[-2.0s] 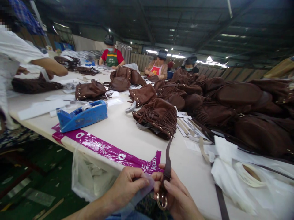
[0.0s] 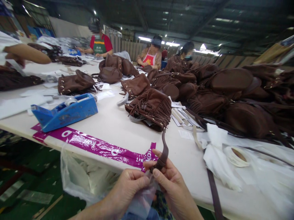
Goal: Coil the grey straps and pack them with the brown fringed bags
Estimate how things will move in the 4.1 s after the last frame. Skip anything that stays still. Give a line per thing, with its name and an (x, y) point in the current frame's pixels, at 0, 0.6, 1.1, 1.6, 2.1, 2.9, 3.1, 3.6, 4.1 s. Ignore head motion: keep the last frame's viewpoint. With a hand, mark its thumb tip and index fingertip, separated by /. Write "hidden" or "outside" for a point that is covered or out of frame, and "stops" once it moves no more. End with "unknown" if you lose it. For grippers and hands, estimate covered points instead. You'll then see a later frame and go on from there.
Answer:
short brown strap with buckle: (163, 156) (160, 158) (157, 157) (161, 164) (170, 159) (175, 154) (176, 153) (171, 152) (173, 153)
translucent plastic sleeve: (143, 196) (144, 200) (149, 193) (152, 203) (166, 200) (170, 186) (174, 179) (170, 177) (170, 175)
left hand: (153, 177)/(154, 188) (152, 184)/(155, 188) (155, 176)/(160, 178) (159, 177)/(155, 167) (172, 169)/(169, 166) (173, 167)/(173, 165) (173, 165)/(177, 163) (167, 165)/(167, 163) (174, 157)/(171, 152)
right hand: (155, 168)/(154, 152) (154, 169)/(150, 155) (151, 169)/(146, 160) (163, 189)/(163, 197) (174, 187)/(171, 195) (180, 171)/(175, 176) (182, 165)/(178, 169) (176, 169)/(173, 173) (178, 160)/(176, 168)

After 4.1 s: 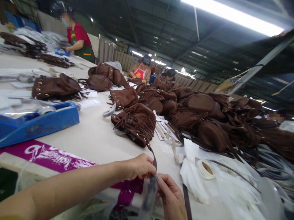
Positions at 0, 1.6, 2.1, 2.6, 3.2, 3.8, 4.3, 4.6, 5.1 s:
short brown strap with buckle: (154, 171) (160, 191) (154, 184) (178, 143) (156, 141) (145, 135) (138, 125) (132, 119) (139, 127)
translucent plastic sleeve: (150, 196) (160, 191) (154, 184) (178, 143) (156, 141) (145, 135) (138, 125) (132, 119) (139, 127)
left hand: (155, 175)/(152, 170) (157, 167)/(157, 165) (156, 175)/(154, 175) (164, 149)/(164, 152) (154, 141)/(159, 151) (148, 132)/(143, 136) (135, 124)/(136, 125) (134, 119)/(132, 122) (136, 126)/(138, 128)
right hand: (158, 179)/(156, 187) (170, 201)/(151, 203) unknown

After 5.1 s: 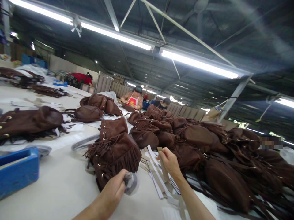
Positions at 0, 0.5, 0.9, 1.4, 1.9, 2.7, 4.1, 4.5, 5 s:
short brown strap with buckle: (130, 182) (140, 205) outside outside outside outside outside outside outside
translucent plastic sleeve: (130, 182) (140, 205) outside outside outside outside outside outside outside
cardboard strip: (163, 164) outside outside outside outside outside outside outside outside
left hand: (126, 182)/(129, 184) (130, 207)/(137, 207) outside outside outside outside outside outside outside
right hand: (160, 151)/(160, 156) (160, 204)/(166, 214) outside outside outside outside outside outside outside

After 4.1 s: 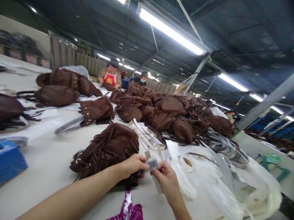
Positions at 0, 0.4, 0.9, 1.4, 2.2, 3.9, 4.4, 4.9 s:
short brown strap with buckle: (151, 164) (149, 161) (151, 166) (152, 164) (151, 169) hidden hidden (153, 154)
translucent plastic sleeve: (151, 164) (149, 161) (151, 166) (152, 164) (151, 169) hidden hidden (153, 154)
cardboard strip: (154, 174) (152, 171) (152, 164) (153, 163) (151, 168) hidden hidden (149, 155)
right hand: (151, 167)/(159, 170) (158, 181)/(156, 171) (156, 169)/(156, 172) (154, 165)/(155, 169) (155, 167)/(151, 172) (239, 171)/(241, 174) (259, 183)/(258, 186) (205, 172)/(204, 174)

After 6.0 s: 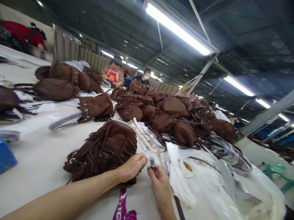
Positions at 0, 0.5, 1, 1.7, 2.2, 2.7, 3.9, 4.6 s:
brown fringed bag: (103, 150) (103, 150) (103, 150) (103, 150) (103, 150) (110, 153) (116, 139) (115, 148)
short brown strap with buckle: (151, 161) (151, 161) (152, 166) (149, 164) (142, 164) (136, 164) hidden hidden
translucent plastic sleeve: (151, 161) (151, 161) (152, 166) (149, 164) (142, 164) (136, 164) hidden hidden
long grey sleeved strap: hidden hidden hidden hidden hidden hidden (122, 181) (118, 150)
left hand: (148, 158)/(145, 164) (147, 159)/(146, 166) (150, 170)/(149, 174) (149, 167)/(149, 166) (149, 170)/(153, 167) (78, 181)/(93, 155) (102, 149)/(103, 149) (94, 142)/(92, 148)
right hand: (148, 166)/(148, 166) (150, 165)/(151, 171) (155, 167)/(153, 174) (155, 165)/(151, 173) (153, 164)/(151, 174) (133, 170)/(136, 157) (139, 203)/(138, 208) (130, 163)/(134, 165)

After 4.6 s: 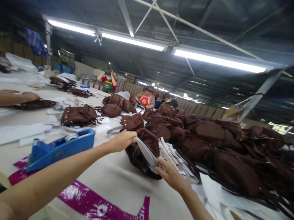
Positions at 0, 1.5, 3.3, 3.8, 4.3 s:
brown fringed bag: (145, 152) (127, 152) stops
long grey sleeved strap: (147, 153) outside (172, 203) outside (219, 154)
left hand: (133, 142)/(132, 145) (130, 167)/(145, 148) outside outside (188, 166)/(185, 161)
right hand: (155, 169)/(158, 171) outside unknown

